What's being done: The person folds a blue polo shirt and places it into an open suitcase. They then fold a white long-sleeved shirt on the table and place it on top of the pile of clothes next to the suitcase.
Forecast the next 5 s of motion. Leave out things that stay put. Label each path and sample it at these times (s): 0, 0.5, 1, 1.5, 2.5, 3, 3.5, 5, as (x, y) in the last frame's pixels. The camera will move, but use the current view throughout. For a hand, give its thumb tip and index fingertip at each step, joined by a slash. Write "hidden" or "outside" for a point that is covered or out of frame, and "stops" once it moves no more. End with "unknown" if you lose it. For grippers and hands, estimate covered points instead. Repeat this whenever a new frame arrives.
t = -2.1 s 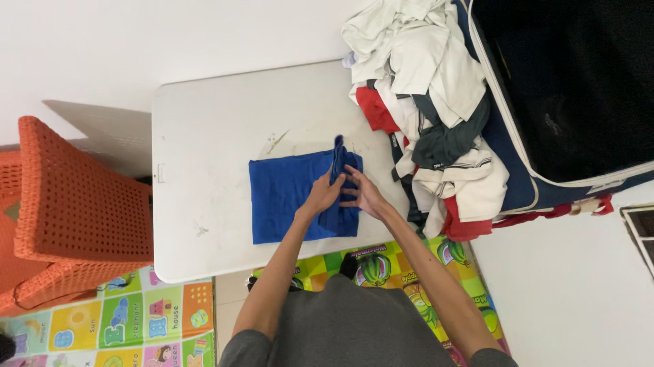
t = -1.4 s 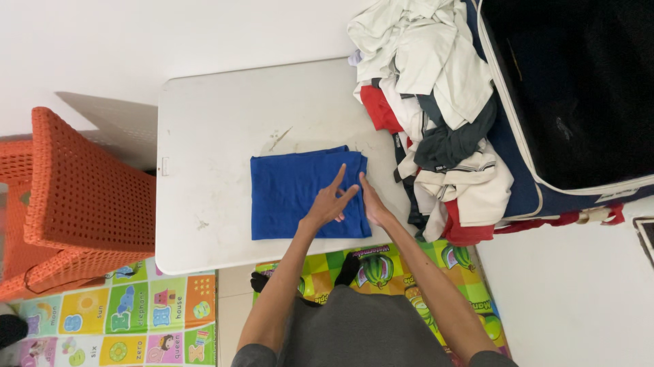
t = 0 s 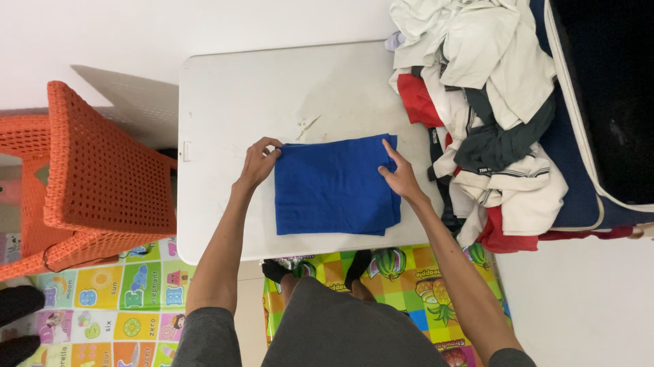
blue polo shirt: (336, 187) (335, 188) (335, 187) (340, 183) (338, 188) (339, 184) (351, 160) (360, 162)
left hand: (277, 152)/(280, 148) (281, 158)/(282, 149) (279, 150)/(274, 142) (337, 209)/(328, 185) (325, 192)/(301, 163) (321, 178)/(295, 148) (347, 190)/(334, 167) (320, 208)/(317, 202)
right hand: (381, 170)/(386, 141) (376, 176)/(381, 145) (386, 177)/(390, 158) (344, 214)/(343, 192) (356, 192)/(359, 164) (356, 189)/(362, 162) (365, 171)/(381, 152) (403, 180)/(405, 169)

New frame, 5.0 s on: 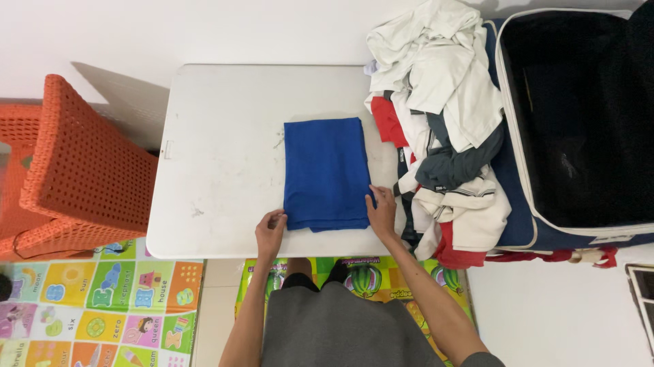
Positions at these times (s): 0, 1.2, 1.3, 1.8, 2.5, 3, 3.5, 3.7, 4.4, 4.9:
blue polo shirt: (327, 174) (332, 178) (332, 180) (334, 181) (333, 186) (332, 187) (333, 190) (331, 191) stops
left hand: (285, 215)/(282, 209) (292, 212)/(289, 215) (296, 213)/(288, 213) (302, 236)/(302, 210) (289, 236)/(300, 212) (279, 224)/(292, 207) (285, 214)/(287, 201) (281, 212)/(281, 207) (280, 174)/(283, 181) (284, 181)/(281, 182)
right hand: (367, 195)/(370, 185) (375, 195)/(379, 194) (370, 198)/(379, 192) (370, 210)/(367, 189) (377, 215)/(369, 207) (379, 214)/(371, 202) (383, 204)/(381, 192) (381, 203)/(383, 195) (370, 170)/(373, 173) (367, 172)/(370, 177)

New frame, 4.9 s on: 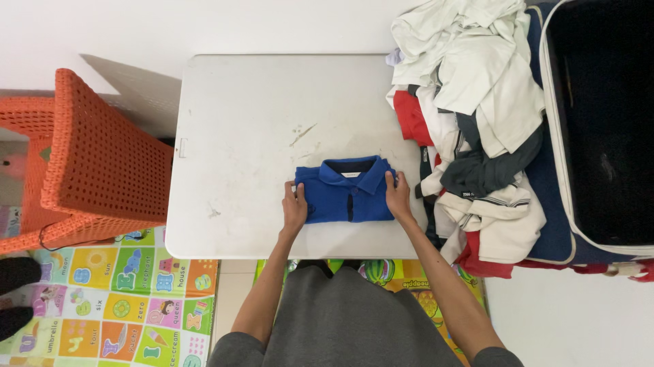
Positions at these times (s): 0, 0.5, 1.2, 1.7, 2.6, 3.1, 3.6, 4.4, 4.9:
blue polo shirt: (345, 192) (346, 193) (346, 196) (342, 195) (345, 196) (341, 200) (347, 204) (403, 157) (510, 134)
left hand: (302, 182)/(299, 182) (302, 182)/(296, 184) (309, 189)/(296, 171) (339, 197)/(328, 172) (336, 194)/(324, 166) (311, 217)/(292, 203) (314, 197)/(313, 197) (345, 136)/(354, 140) (425, 119)/(420, 116)
right hand: (387, 172)/(390, 177) (391, 177)/(391, 180) (388, 180)/(397, 168) (352, 189)/(357, 167) (362, 192)/(376, 168) (377, 208)/(388, 191) (380, 199)/(382, 191) (448, 146)/(440, 136) (543, 118)/(527, 106)

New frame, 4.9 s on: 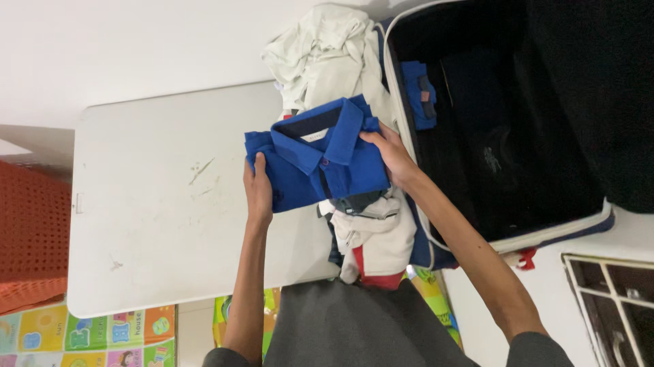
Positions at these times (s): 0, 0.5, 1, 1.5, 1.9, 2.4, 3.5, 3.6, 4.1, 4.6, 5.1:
blue polo shirt: (318, 158) (424, 131) (485, 132) (422, 181) (423, 175) (421, 172) (451, 179) stops
white shirt with blue logo: (327, 61) (327, 61) (327, 61) (327, 61) (327, 61) (327, 61) (327, 61) (327, 61) (327, 61) (327, 61) (341, 91)
left hand: (259, 153)/(266, 148) (382, 158)/(353, 120) (456, 91)/(432, 87) (414, 142)/(399, 129) (404, 138)/(401, 124) (417, 160)/(405, 126) (432, 115)/(433, 99) (423, 120)/(423, 104) (371, 144)/(361, 136) (358, 165)/(355, 146) (356, 192)/(358, 177)
right hand: (363, 135)/(356, 125) (479, 109)/(461, 105) (520, 112)/(486, 123) (442, 176)/(436, 169) (442, 150)/(436, 140) (434, 143)/(428, 121) (435, 113)/(435, 104) (436, 114)/(433, 108) (403, 110)/(399, 102) (370, 118)/(372, 114) (368, 121)/(367, 110)

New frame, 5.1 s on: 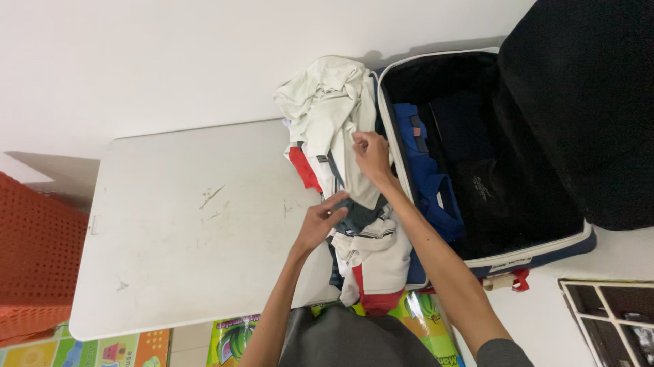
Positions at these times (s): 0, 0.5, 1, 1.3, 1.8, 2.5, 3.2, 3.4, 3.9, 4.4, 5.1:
white shirt with blue logo: (332, 120) (324, 134) (295, 171) (279, 190) (255, 209) (241, 218) (249, 211) (243, 212) (208, 214) (201, 222) (230, 214)
left hand: (343, 212)/(345, 198) (302, 162)/(298, 158) (242, 196)/(247, 194) (219, 229)/(218, 230) (197, 251)/(191, 255) (236, 271)/(209, 257) (283, 248)/(244, 225) (274, 260)/(239, 232) (174, 268)/(155, 247) (208, 273)/(195, 250) (157, 214)/(156, 217)
right hand: (354, 146)/(354, 136) (342, 208)/(332, 204) (336, 169)/(340, 143) (332, 174)/(337, 154) (353, 166)/(354, 154) (296, 205)/(290, 192) (288, 230)/(279, 220) (289, 218)/(276, 207) (269, 225)/(257, 209) (249, 228)/(253, 225) (289, 201)/(300, 200)

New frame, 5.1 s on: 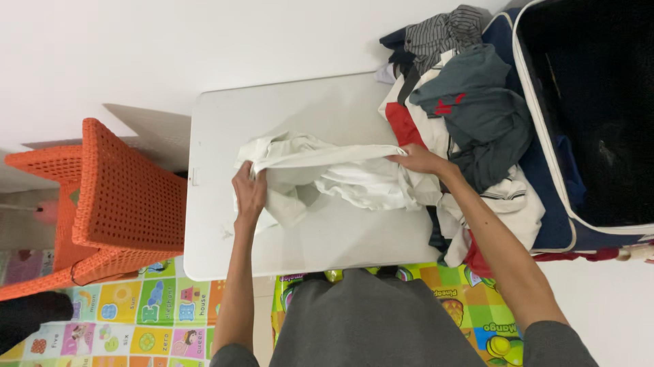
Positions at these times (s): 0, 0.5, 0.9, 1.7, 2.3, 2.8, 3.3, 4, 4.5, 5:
white shirt with blue logo: (329, 171) (347, 156) (327, 181) (313, 158) (288, 118) (279, 130) (278, 147) (280, 160) (283, 160) (292, 170)
left hand: (268, 167)/(263, 170) (270, 199)/(256, 175) (328, 232)/(296, 192) (186, 183)/(197, 178) (192, 142)/(195, 147) (258, 196)/(246, 199) (210, 215)/(209, 215) (191, 239)/(191, 238) (242, 231)/(224, 215) (254, 262)/(236, 238)
right hand: (389, 160)/(395, 160) (434, 114)/(416, 93) (363, 192)/(392, 159) (418, 111)/(401, 110) (391, 77)/(385, 91) (342, 167)/(346, 166) (394, 161)/(388, 165) (384, 204)/(387, 202) (381, 201)/(384, 198) (394, 230)/(400, 224)

